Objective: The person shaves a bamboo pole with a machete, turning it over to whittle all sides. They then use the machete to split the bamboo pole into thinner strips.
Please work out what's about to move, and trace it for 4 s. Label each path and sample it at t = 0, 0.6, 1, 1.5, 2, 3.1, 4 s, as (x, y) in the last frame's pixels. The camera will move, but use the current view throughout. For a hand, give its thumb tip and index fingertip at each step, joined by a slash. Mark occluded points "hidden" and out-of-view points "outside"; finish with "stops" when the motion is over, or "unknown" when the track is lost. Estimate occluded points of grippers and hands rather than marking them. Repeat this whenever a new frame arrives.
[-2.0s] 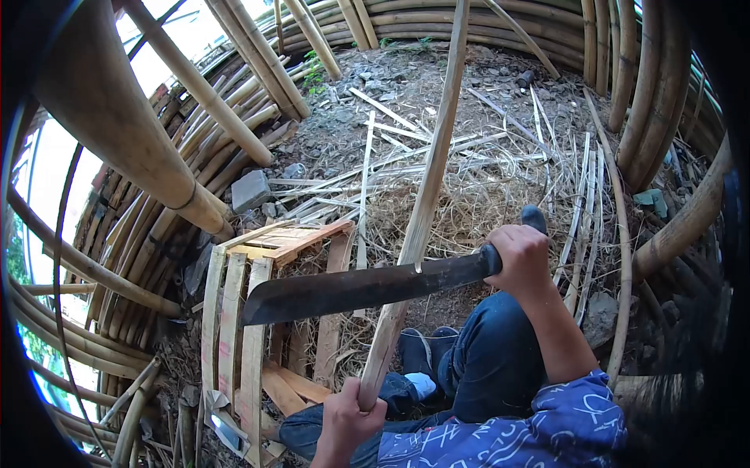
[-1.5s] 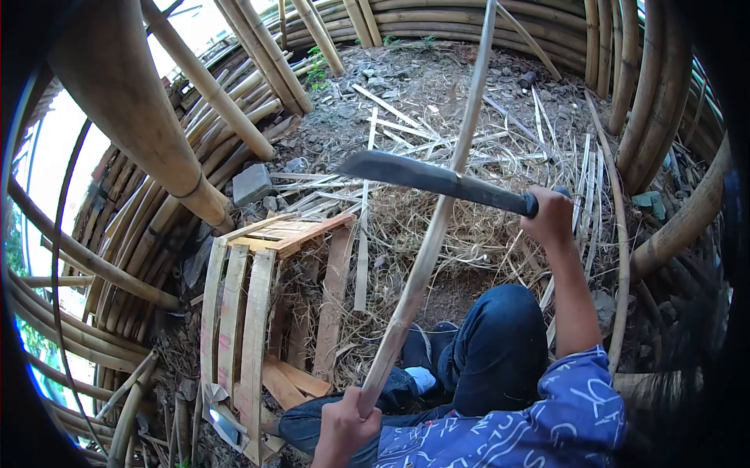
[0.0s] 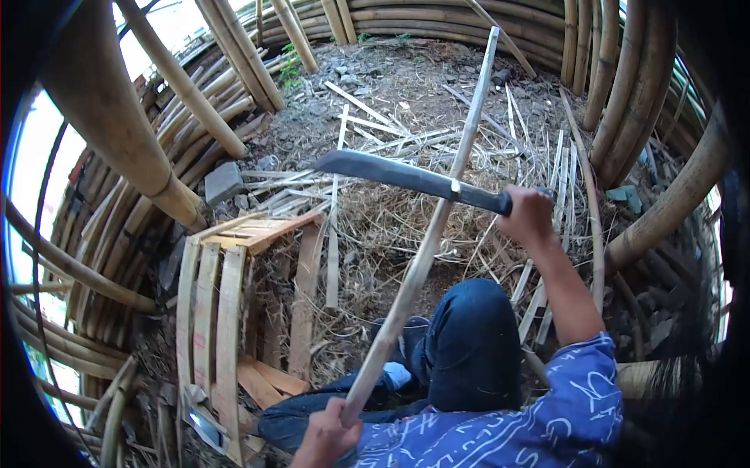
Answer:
machete with dark handle: (428, 183) (406, 268) (419, 232) (451, 163) (448, 153) (460, 129) (442, 166)
long split bamboo pole: (434, 234) (441, 222) (449, 236) (443, 226) (425, 214) (479, 238) (404, 214)
left hand: (354, 415)/(341, 406) (360, 408)/(347, 400) (362, 412)/(350, 403) (361, 411)/(348, 401) (348, 396)/(347, 401) (361, 417)/(369, 415) (351, 409)/(346, 405)
right hand: (503, 205)/(505, 207) (485, 223)/(488, 226) (491, 208)/(495, 210) (512, 189)/(517, 193) (507, 193)/(515, 189) (520, 171)/(529, 175) (506, 194)/(510, 190)

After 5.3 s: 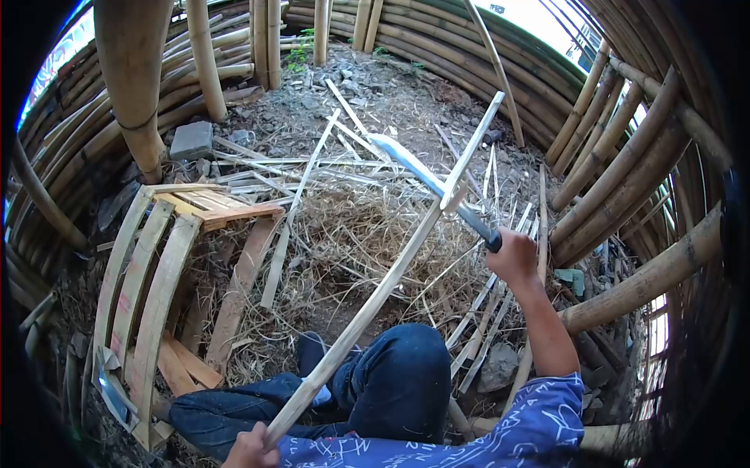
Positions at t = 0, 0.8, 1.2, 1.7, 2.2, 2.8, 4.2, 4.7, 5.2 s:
machete with dark handle: (443, 193) (486, 186) (446, 239) (509, 254) (526, 280) (527, 294) (509, 242) (502, 248) (518, 237)
long split bamboo pole: (398, 269) (413, 257) (400, 269) (453, 326) (310, 461) (404, 375) (441, 321) (440, 308) (447, 334)
left hand: (268, 433)/(274, 438) (273, 430)/(262, 423) (296, 421)/(278, 420) (332, 453)/(312, 404) unknown
right hand: (494, 241)/(498, 243) (532, 249)/(535, 250) (497, 293)/(500, 294) (526, 341)/(528, 344) (523, 348)/(526, 347) (515, 349)/(519, 345) (548, 296)/(549, 295) (509, 330)/(510, 334) (551, 288)/(557, 285)

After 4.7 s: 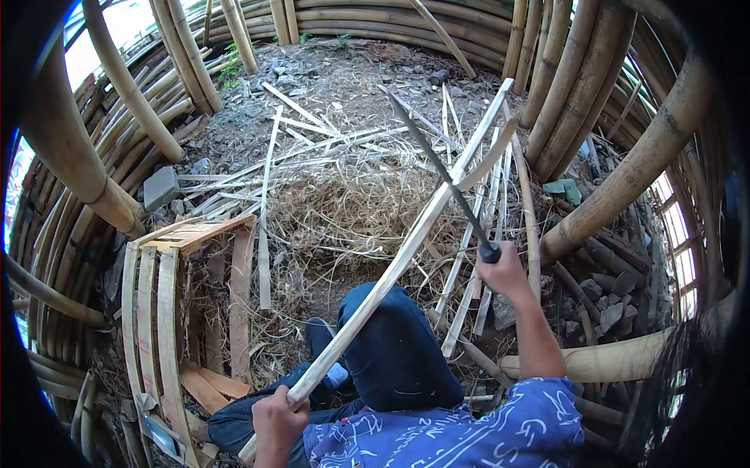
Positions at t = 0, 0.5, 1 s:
machete with dark handle: (445, 175) (465, 161) (452, 195)
long split bamboo pole: (404, 255) (413, 279) (391, 262)
left hand: (306, 396)/(291, 396) (314, 414)/(300, 417) (286, 402)/(274, 405)
right hand: (483, 258)/(486, 262) (521, 202)/(527, 197) (467, 249)/(469, 251)

